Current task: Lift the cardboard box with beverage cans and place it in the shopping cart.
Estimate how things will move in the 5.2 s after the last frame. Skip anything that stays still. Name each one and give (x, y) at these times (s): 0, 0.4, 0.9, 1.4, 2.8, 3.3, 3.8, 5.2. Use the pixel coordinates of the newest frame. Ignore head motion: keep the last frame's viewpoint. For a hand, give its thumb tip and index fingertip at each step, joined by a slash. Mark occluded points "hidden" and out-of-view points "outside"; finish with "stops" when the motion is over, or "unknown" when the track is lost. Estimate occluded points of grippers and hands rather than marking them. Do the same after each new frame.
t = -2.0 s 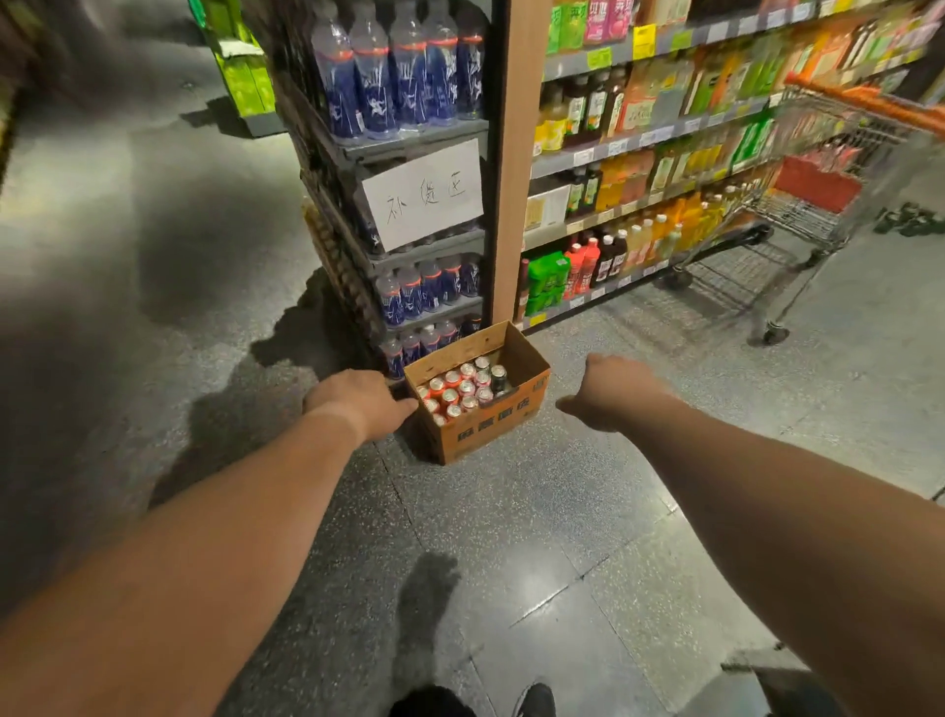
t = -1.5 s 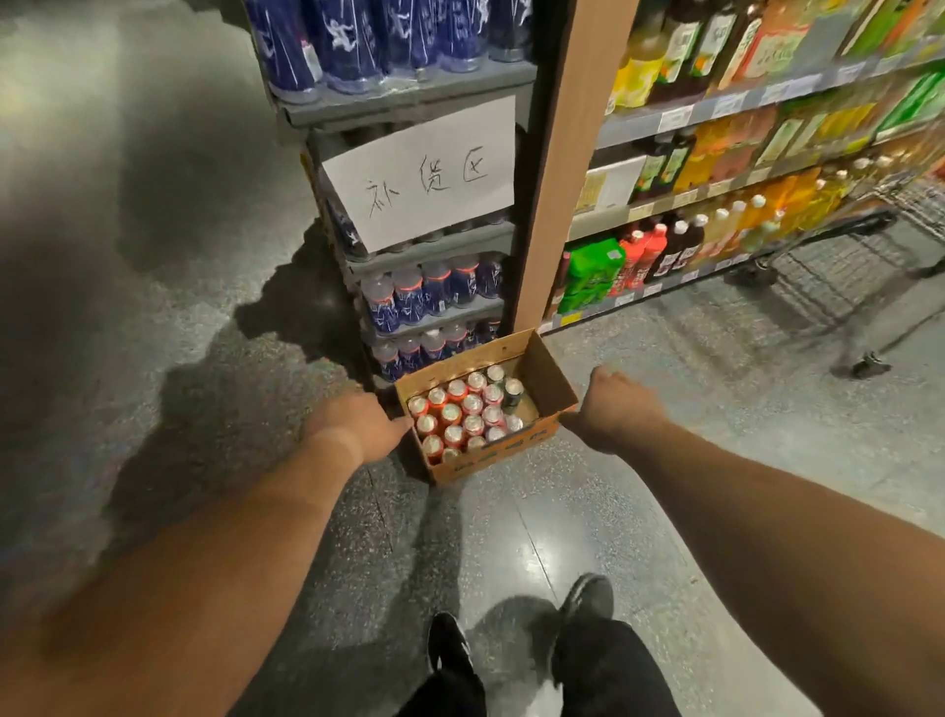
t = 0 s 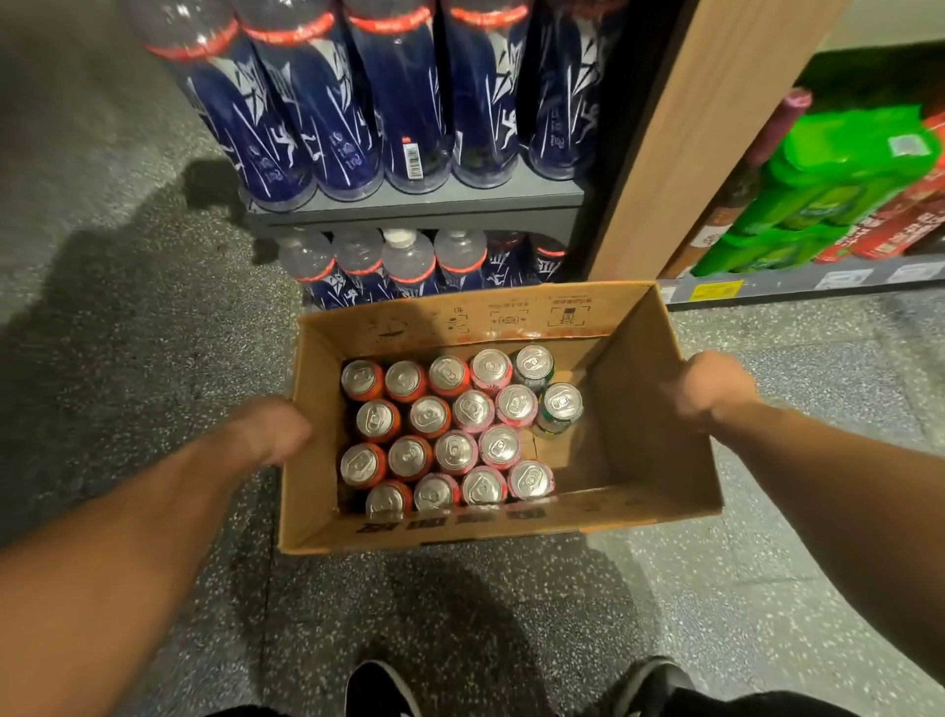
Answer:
open cardboard box: (495, 420) (556, 435) outside hidden hidden hidden hidden hidden
green beverage can: (534, 365) (612, 376) hidden hidden hidden hidden hidden hidden
green beverage can: (560, 408) (637, 432) hidden hidden hidden hidden hidden hidden
left hand: (290, 426)/(285, 441) (312, 418)/(305, 428) unknown
right hand: (667, 388)/(680, 395) (793, 425)/(807, 431) unknown

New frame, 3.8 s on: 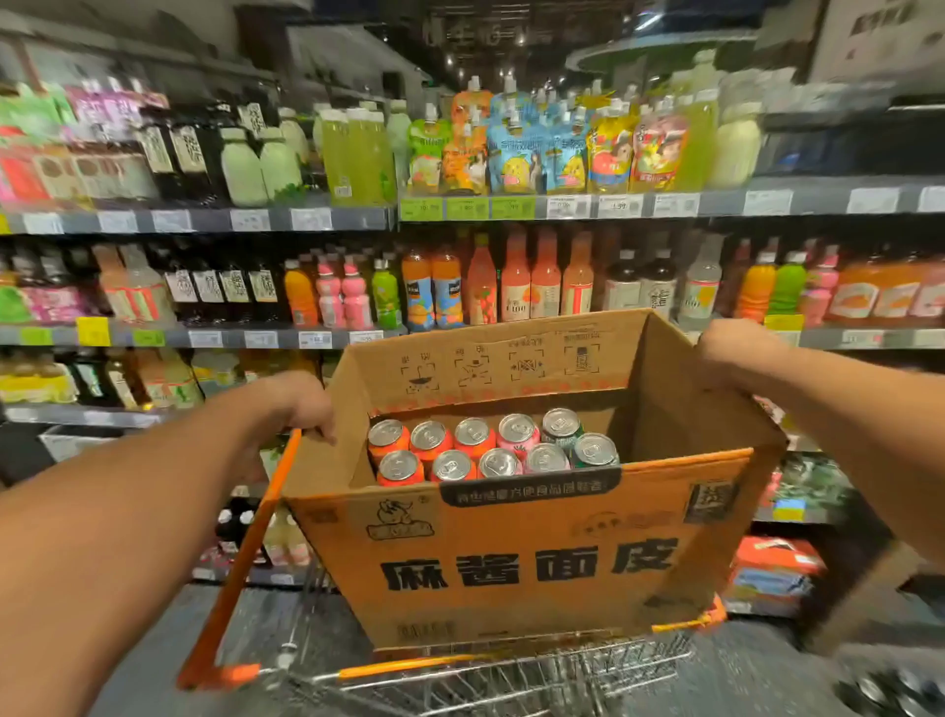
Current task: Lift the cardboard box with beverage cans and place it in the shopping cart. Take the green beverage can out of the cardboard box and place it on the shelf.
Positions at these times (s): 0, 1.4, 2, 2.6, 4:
open cardboard box: (532, 488) (521, 549) (527, 573) (521, 575) (523, 566)
green beverage can: (561, 429) (538, 510) (546, 541) (544, 536) (636, 536)
green beverage can: (595, 454) (559, 536) (565, 565) (560, 562) (655, 566)
left hand: (332, 439)/(319, 437) (394, 541)/(383, 545) (406, 563)/(398, 565) (405, 556)/(402, 559) (626, 577)/(573, 550)
right hand: (699, 375)/(710, 365) (611, 489)/(624, 490) (625, 526)/(627, 530) (614, 527)/(611, 525) (719, 538)/(714, 491)

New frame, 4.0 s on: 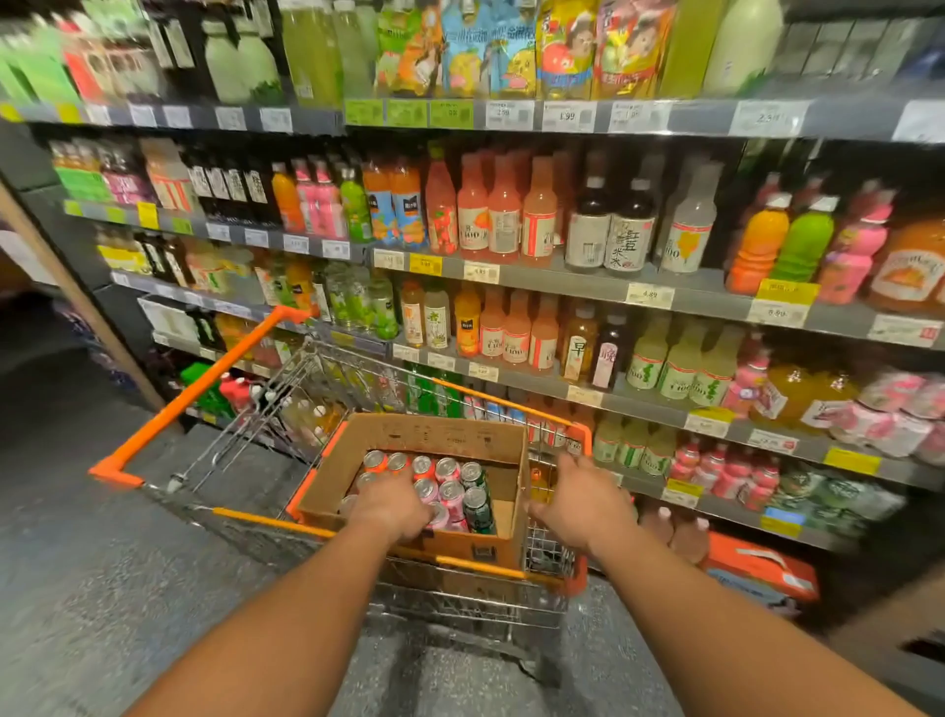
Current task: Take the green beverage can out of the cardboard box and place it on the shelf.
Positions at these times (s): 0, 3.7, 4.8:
green beverage can: (472, 476) hidden (587, 238)
green beverage can: (478, 509) hidden (686, 217)
left hand: (433, 507)/(406, 471) (467, 498)/(439, 494) (618, 231)/(576, 209)
right hand: (520, 495)/(559, 453) (489, 506)/(487, 507) (655, 215)/(680, 193)

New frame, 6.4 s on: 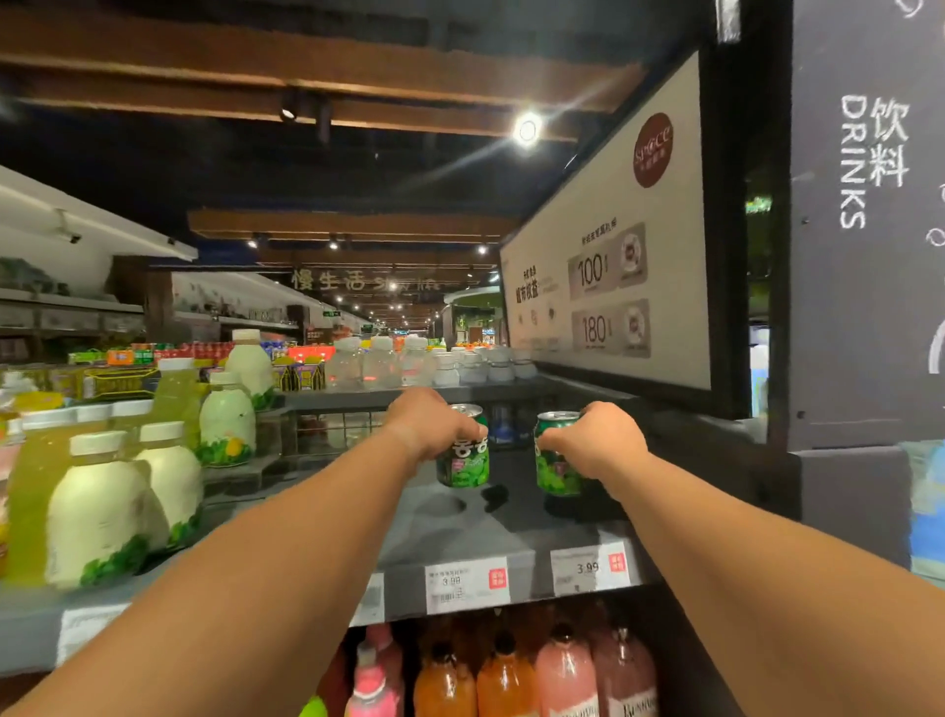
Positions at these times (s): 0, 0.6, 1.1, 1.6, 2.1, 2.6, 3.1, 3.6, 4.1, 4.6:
green beverage can: (465, 448) (491, 442) (505, 442) stops
green beverage can: (558, 454) (547, 438) (541, 436) (540, 437) (541, 435) (518, 453) stops
left hand: (488, 432)/(454, 427) (509, 430)/(482, 423) (517, 430)/(498, 424) (523, 429)/(502, 428) (518, 416)/(488, 420) (445, 428)/(406, 409) (20, 600)/outside unknown
right hand: (543, 438)/(572, 437) (532, 430)/(550, 427) (526, 429)/(542, 430) (528, 433)/(545, 433) (526, 430)/(545, 429) (468, 423)/(507, 396) (70, 593)/(222, 503) unknown

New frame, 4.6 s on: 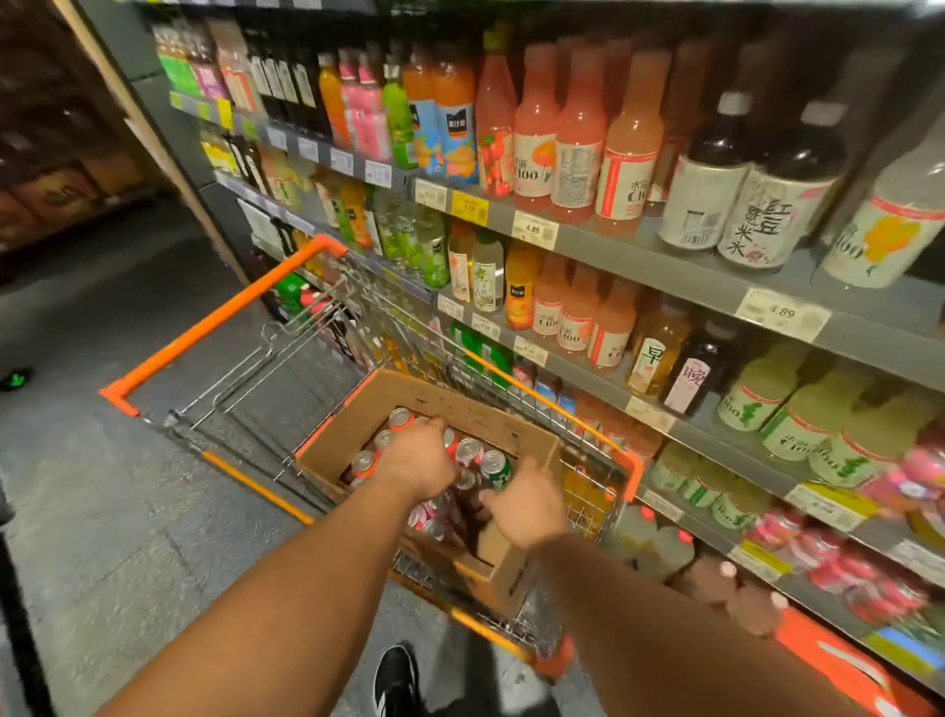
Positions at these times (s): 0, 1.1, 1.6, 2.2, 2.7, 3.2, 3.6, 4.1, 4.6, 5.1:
green beverage can: hidden hidden hidden (445, 391) outside hidden hidden hidden hidden hidden
green beverage can: (496, 470) (514, 481) (496, 467) (510, 432) outside hidden hidden hidden hidden hidden
left hand: (458, 468)/(442, 428) (497, 482)/(496, 454) (487, 472)/(488, 438) (452, 416)/(451, 372) outside unknown
right hand: (480, 489)/(524, 458) (502, 491)/(520, 496) (488, 481)/(503, 482) (481, 433)/(516, 441) unknown

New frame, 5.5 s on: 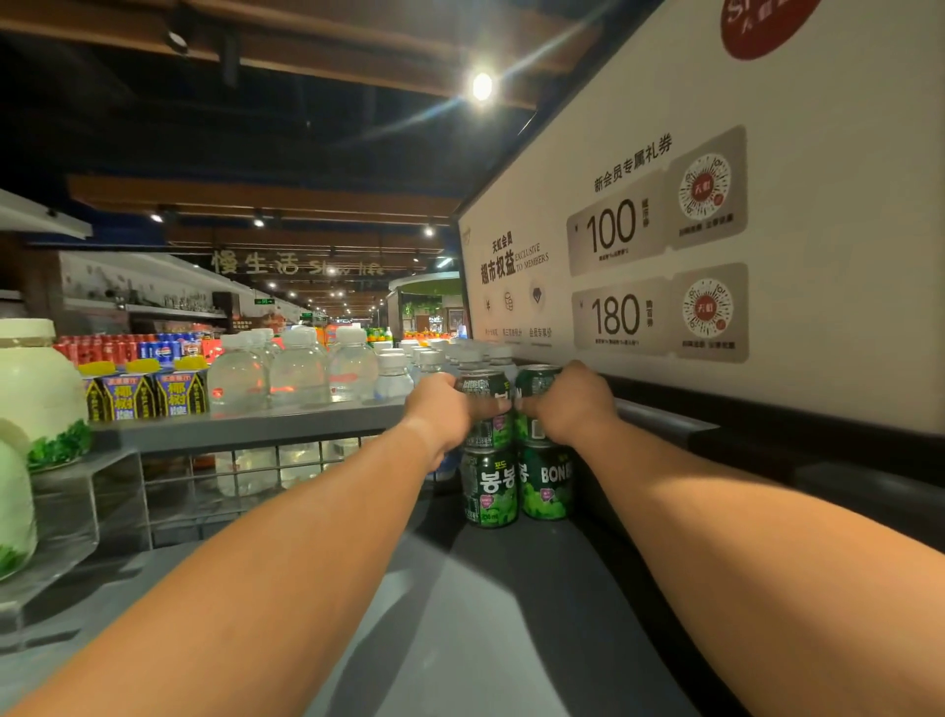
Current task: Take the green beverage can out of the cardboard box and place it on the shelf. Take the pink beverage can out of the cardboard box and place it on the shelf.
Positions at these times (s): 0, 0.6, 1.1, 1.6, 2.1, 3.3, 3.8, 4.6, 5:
left hand: (517, 406)/(484, 398) (514, 405)/(471, 387) (518, 416)/(479, 421) (469, 414)/(388, 377) outside unknown
right hand: (514, 403)/(550, 390) (518, 407)/(555, 381) (526, 433)/(569, 393) (501, 428)/(548, 407) outside/(404, 612) unknown

